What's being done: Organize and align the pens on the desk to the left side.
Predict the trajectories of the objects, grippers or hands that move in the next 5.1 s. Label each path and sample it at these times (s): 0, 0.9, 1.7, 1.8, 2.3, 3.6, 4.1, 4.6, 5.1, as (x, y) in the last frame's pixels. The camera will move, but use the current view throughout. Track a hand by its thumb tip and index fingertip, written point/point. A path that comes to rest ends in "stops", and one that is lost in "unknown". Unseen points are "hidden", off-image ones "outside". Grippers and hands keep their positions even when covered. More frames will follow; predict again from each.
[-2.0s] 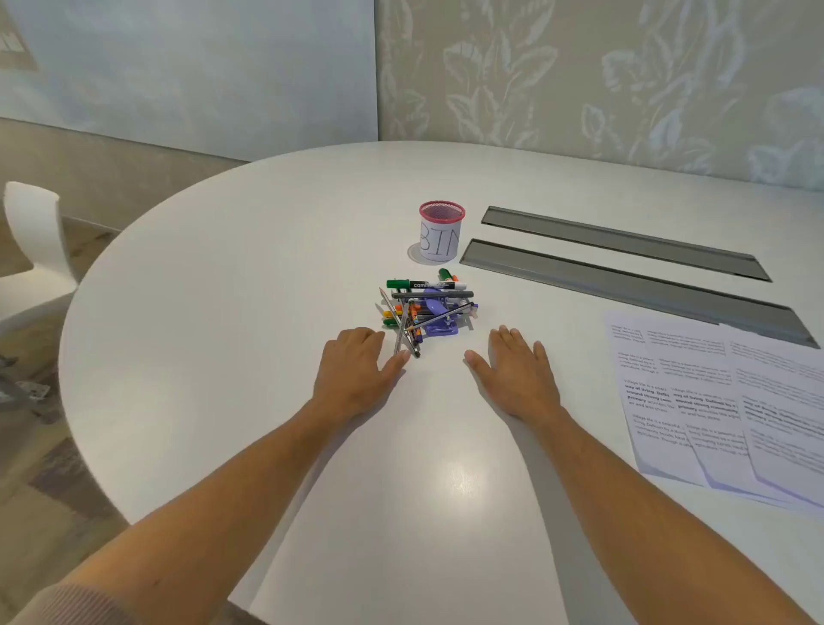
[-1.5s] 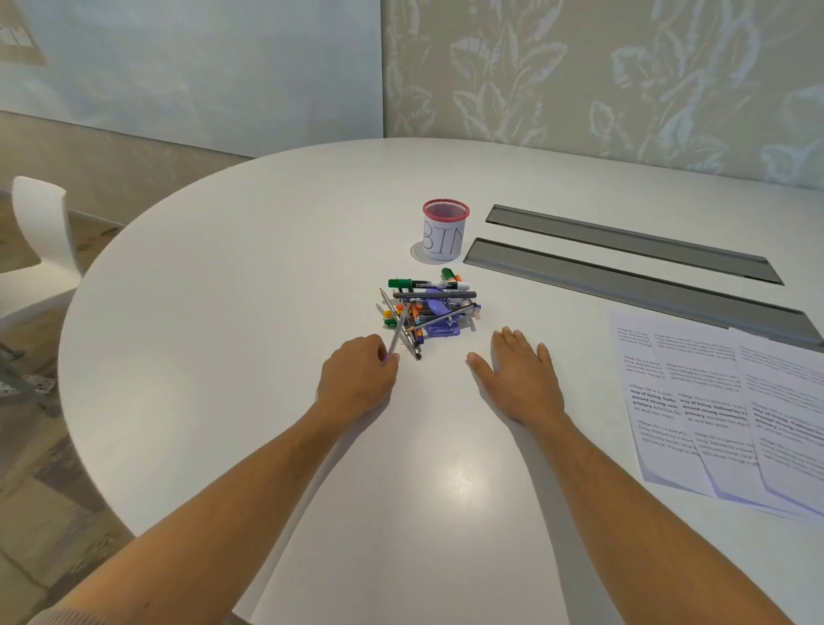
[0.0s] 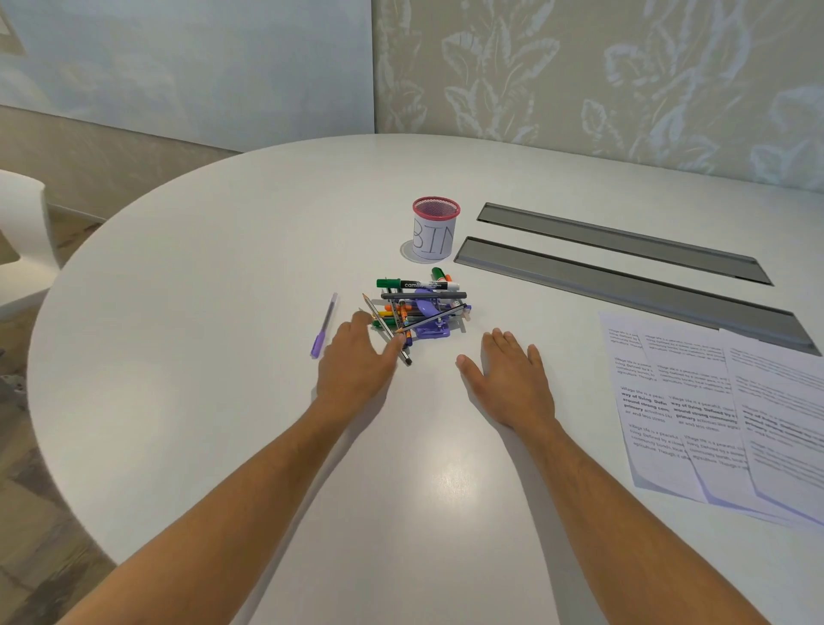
thin gray pen with black end: (386, 330) (379, 312) (341, 310) (326, 304) (295, 307) (317, 307) stops
black striped pencil: hidden (393, 310) (370, 310) (359, 309) (320, 307) (337, 322) (337, 322) (337, 322) (347, 310)
gray pen with black cap: (424, 295) (424, 295) (424, 295) (424, 295) (424, 295) (435, 297) (413, 282) (324, 295) (335, 308)
left hand: (399, 331)/(370, 318) (392, 340)/(386, 323) (337, 332)/(340, 331) (325, 328)/(330, 329) (297, 337)/(303, 333) (401, 303)/(405, 302) (373, 293)/(377, 287) (293, 314)/(301, 332) (318, 324)/(310, 327)

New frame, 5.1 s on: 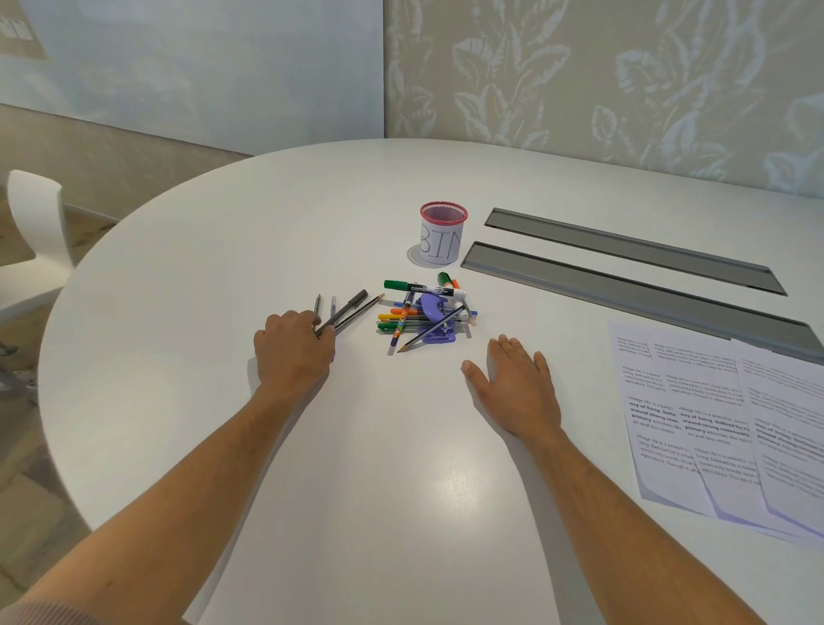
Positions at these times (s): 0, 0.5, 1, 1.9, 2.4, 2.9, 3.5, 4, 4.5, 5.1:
green-capped marker: (417, 287) (417, 287) (417, 287) (425, 288) (425, 288) (355, 283) (336, 298) (337, 315) stops
blue and orange patterned pen: (400, 322) (400, 322) (400, 322) (400, 322) (400, 322) (400, 322) (400, 322) (405, 310) (375, 295) (320, 313)
left hand: (324, 327)/(315, 330) (320, 326)/(313, 326) (335, 327)/(318, 320) (410, 289)/(411, 268) (407, 288)/(413, 271) (346, 293)/(337, 279) (345, 300)/(336, 291) (400, 323)/(387, 313) (366, 309)/(359, 307) (315, 324)/(308, 325)

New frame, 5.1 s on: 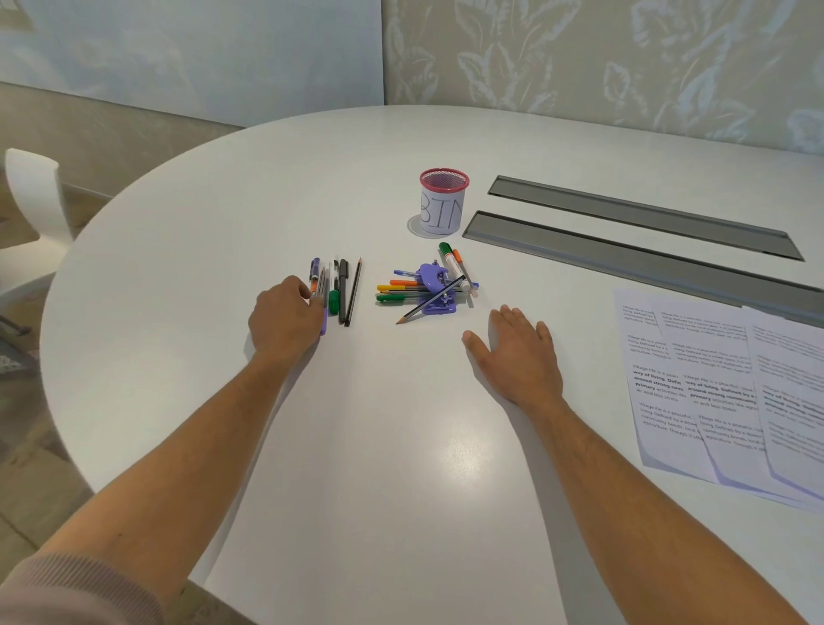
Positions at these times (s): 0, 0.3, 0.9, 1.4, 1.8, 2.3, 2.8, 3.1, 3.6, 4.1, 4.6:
black striped pencil: (430, 299) (430, 299) (432, 298) (367, 256) (319, 275) (320, 282) (322, 290) (322, 290) (322, 290) (322, 290) hidden
white marker with green cap: (453, 265) (453, 265) (453, 265) (453, 265) (453, 265) (453, 265) (453, 265) (459, 251) (468, 247) (434, 209) (325, 246)
orange-capped pen: (463, 269) (463, 269) (463, 269) (463, 269) (463, 269) (463, 269) (463, 260) (463, 255) (471, 252) (433, 224) (337, 256)
left hand: (313, 297)/(306, 298) (351, 286)/(342, 288) (417, 308)/(410, 308) (350, 281)/(350, 286) (308, 303)/(314, 315) (370, 272)/(360, 269) (488, 291)/(482, 261) (477, 294)/(475, 282) (475, 286)/(477, 267) (404, 238)/(416, 218) (310, 269)/(321, 268)

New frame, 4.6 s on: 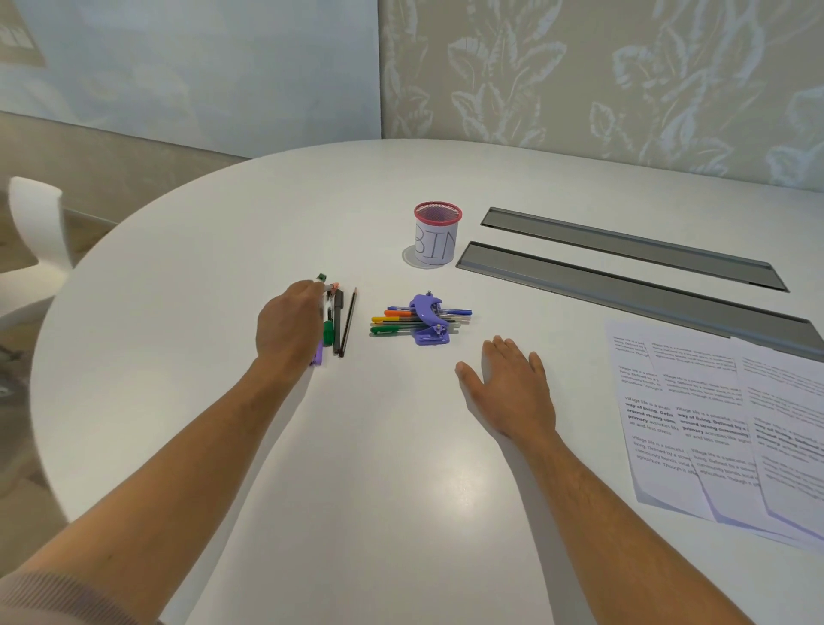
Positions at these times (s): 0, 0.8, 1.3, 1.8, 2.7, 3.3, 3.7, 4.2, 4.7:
white marker with green cap: (319, 282) (309, 302) stops
bunch of yellow and green pens: (409, 326) (409, 326) (415, 325) (414, 326) (407, 326) (398, 325) (375, 325) (287, 293) (282, 311)
left hand: (306, 301)/(316, 300) (357, 315)/(343, 309) (394, 331)/(392, 318) (388, 331)/(388, 324) (386, 336)/(385, 319) (372, 337)/(366, 335) (345, 326)/(341, 337) (272, 310)/(276, 323) (291, 317)/(275, 332)

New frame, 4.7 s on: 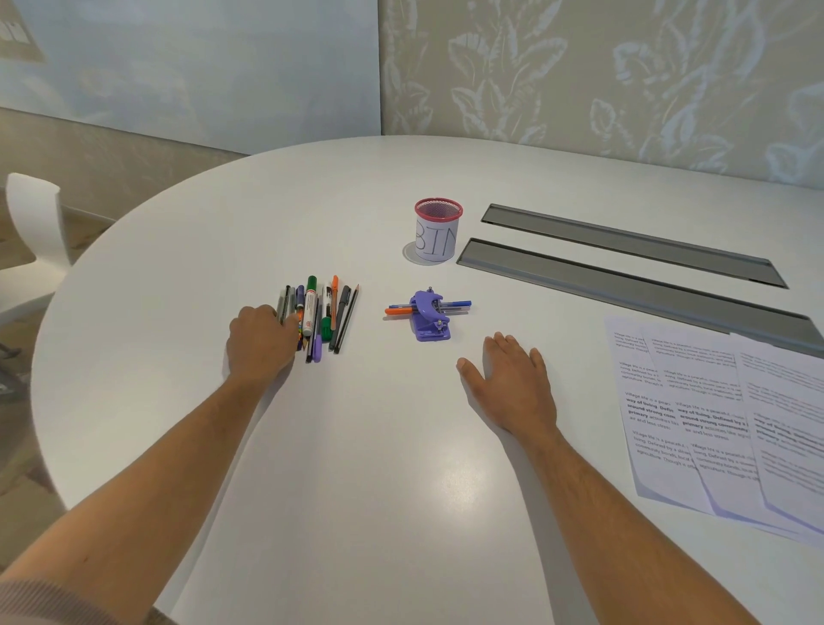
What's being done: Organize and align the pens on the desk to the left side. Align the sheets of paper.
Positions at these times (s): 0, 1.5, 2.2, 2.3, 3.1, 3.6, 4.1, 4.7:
blue ballpoint pen: (434, 305) (409, 309) (359, 305) (347, 298) (349, 305) (370, 298) (368, 312) (368, 312)
orange-capped pen: (408, 311) (401, 315) (341, 309) (330, 305) (326, 316) (331, 318) stops
purple hole punch: (430, 316) (430, 316) (430, 316) (430, 316) (430, 316) (430, 316) (430, 318) (454, 318)
left hand: (291, 313)/(276, 329) (386, 314)/(388, 311) (324, 306)/(328, 303) (315, 303)/(318, 299) (322, 315)/(312, 323) (372, 296)/(363, 296) (419, 295)/(412, 311) (448, 308)/(450, 313)
right hand: (468, 359)/(492, 336) (467, 358)/(491, 337) (468, 359)/(491, 338) (468, 359)/(491, 339) (468, 359)/(492, 337) (468, 359)/(491, 339) (467, 359)/(491, 338) (505, 349)/(518, 330)

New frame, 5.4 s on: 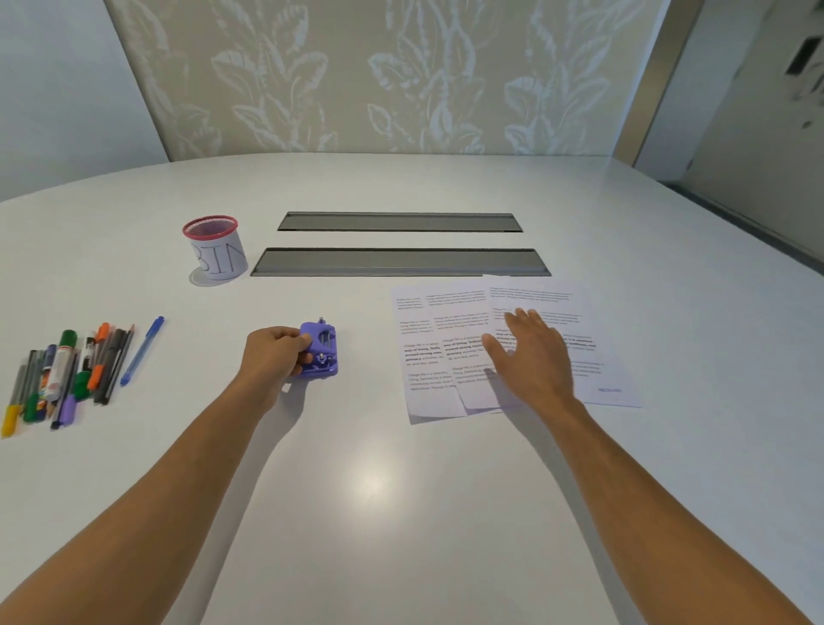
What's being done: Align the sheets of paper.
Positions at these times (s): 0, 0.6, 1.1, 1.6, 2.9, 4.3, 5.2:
printed sheets of paper: (502, 345) (495, 346) (490, 352) (482, 349) (460, 334) (461, 281) (457, 280)
left hand: (303, 339)/(307, 339) (352, 333)/(343, 329) (445, 364)/(420, 336) (428, 348)/(403, 337) (423, 362)/(417, 321) (435, 279)/(418, 262) (411, 305)/(406, 283)
right hand: (491, 336)/(513, 315) (515, 362)/(536, 341) (486, 377)/(507, 343) (482, 379)/(500, 345) (547, 326)/(546, 316) (515, 314)/(530, 271) (518, 320)/(522, 299)

